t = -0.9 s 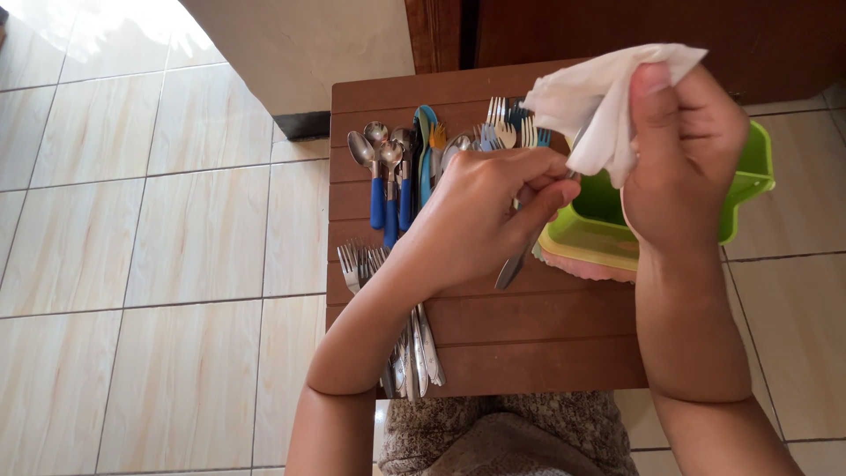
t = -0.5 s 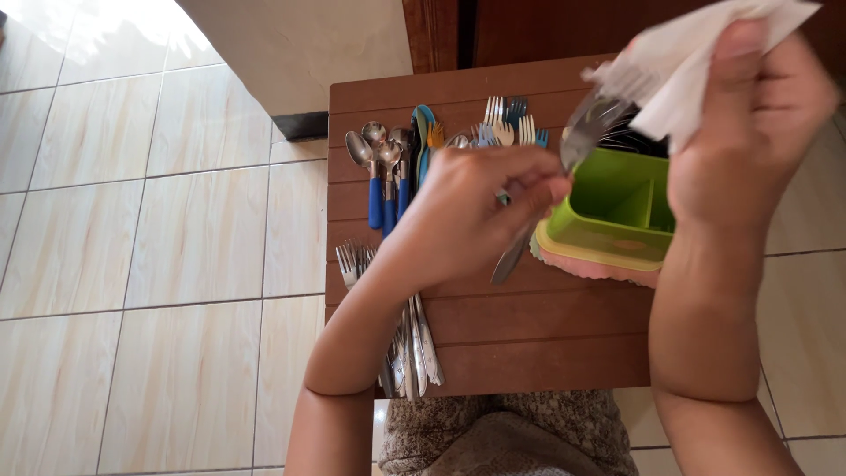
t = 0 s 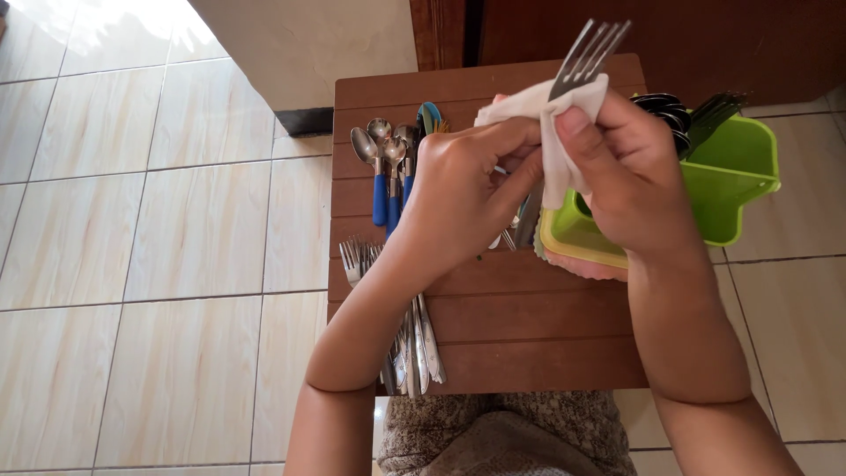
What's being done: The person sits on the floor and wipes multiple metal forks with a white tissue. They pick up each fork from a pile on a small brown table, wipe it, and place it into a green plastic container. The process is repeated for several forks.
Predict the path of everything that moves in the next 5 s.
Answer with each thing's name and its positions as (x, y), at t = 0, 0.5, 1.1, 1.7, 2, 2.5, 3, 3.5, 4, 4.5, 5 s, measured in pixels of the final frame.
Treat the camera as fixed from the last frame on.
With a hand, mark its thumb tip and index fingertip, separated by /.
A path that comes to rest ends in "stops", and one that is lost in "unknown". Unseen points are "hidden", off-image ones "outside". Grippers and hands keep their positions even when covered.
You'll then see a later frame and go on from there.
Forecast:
metal fork: (553, 132) (543, 162) (519, 143) (513, 146) (551, 163) (447, 123) (432, 120) (529, 162) (568, 128) (570, 144) (573, 169)
white tissue: (553, 122) (534, 175) (538, 187) (528, 185) (543, 160) (500, 203) (503, 201) (525, 168) (568, 110) (580, 111) (623, 90)
left hand: (543, 154)/(550, 157) (533, 119)/(509, 137) (480, 91)/(481, 95) (463, 81)/(465, 101) (532, 117)/(509, 143) (394, 48)/(394, 62) (370, 54)/(375, 66) (523, 116)/(507, 130) (558, 169)/(558, 155) (566, 186)/(522, 195) (564, 206)/(546, 205)
right hand: (566, 116)/(529, 101) (538, 140)/(532, 165) (541, 157)/(541, 183) (539, 149)/(550, 183) (542, 123)/(540, 158) (500, 181)/(543, 207) (502, 175)/(530, 203) (520, 135)/(519, 156) (585, 94)/(576, 102) (600, 86)/(601, 119) (656, 66)/(646, 75)

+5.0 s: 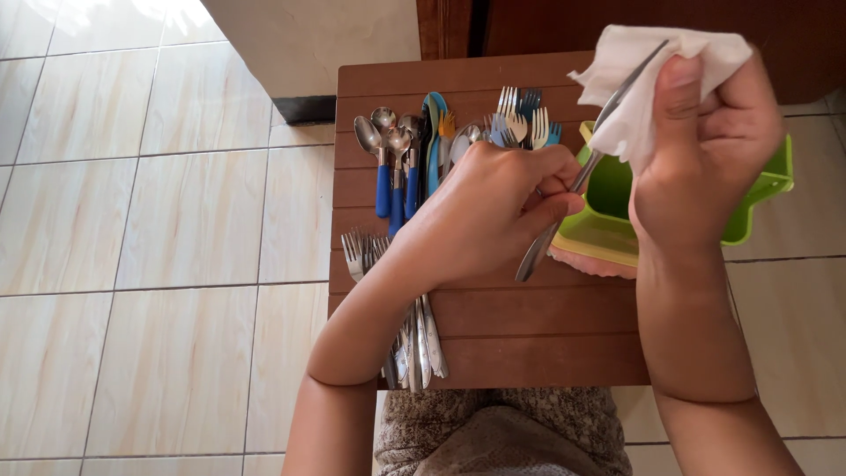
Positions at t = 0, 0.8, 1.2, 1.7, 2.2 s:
metal fork: (590, 163) (590, 138) (593, 164) (572, 126) (583, 116)
white tissue: (645, 82) (582, 116) (624, 90) (703, 57) (585, 122)
left hand: (579, 201)/(561, 199) (570, 183)/(543, 180) (583, 195)/(569, 194) (574, 162)/(556, 173) (555, 145)/(547, 153)
right hand: (683, 57)/(669, 67) (603, 84)/(584, 89) (660, 55)/(638, 81) (784, 27)/(736, 13) (604, 92)/(581, 98)

